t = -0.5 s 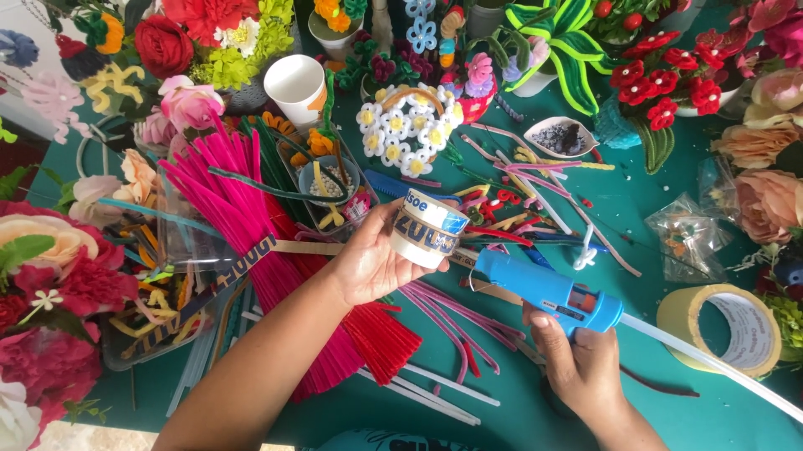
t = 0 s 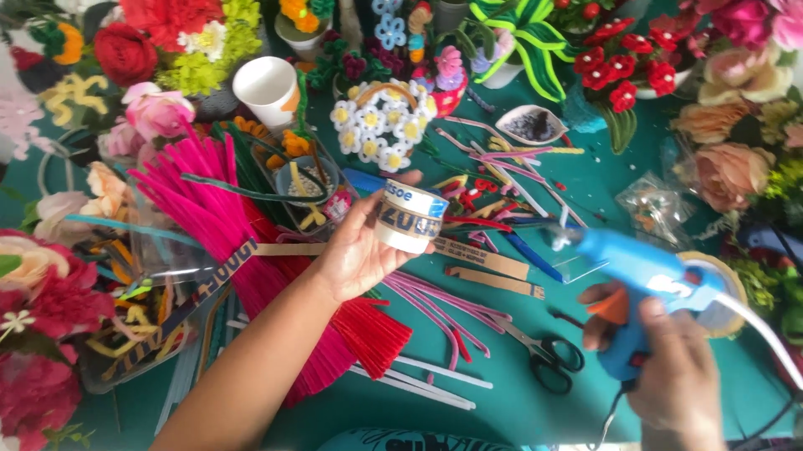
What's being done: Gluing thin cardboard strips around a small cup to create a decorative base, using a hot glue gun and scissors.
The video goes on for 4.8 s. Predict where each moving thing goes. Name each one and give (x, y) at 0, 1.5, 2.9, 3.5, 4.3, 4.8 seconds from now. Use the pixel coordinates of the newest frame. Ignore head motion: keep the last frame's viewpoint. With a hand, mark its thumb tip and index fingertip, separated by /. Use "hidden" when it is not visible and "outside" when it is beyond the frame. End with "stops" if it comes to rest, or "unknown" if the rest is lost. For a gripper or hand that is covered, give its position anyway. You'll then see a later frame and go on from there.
blue hot glue gun: (642, 283) (714, 276) stops
short brown cardboard strip: (494, 281) (469, 280) (408, 229) (401, 226) (427, 220) (418, 220)
left hand: (375, 194)/(418, 176) (381, 193)/(404, 166) (375, 204)/(403, 172) (413, 214)/(412, 169) (390, 196)/(414, 191) (386, 190)/(420, 188)
right hand: (651, 303)/(600, 306) (479, 287)/(484, 274) (450, 252)/(446, 224) (446, 245)/(444, 223) (461, 227)/(454, 215) (452, 234)/(452, 219)

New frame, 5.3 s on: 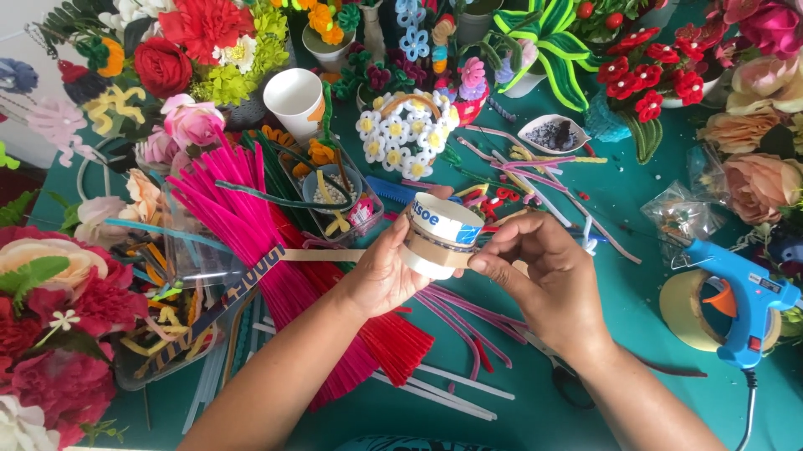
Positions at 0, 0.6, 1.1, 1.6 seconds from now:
left hand: (404, 218)/(444, 187) (406, 215)/(443, 192) (410, 205)/(437, 203) (421, 227)/(429, 193)
right hand: (475, 267)/(491, 240) (472, 268)/(482, 228) (466, 257)/(475, 225) (441, 265)/(454, 237)

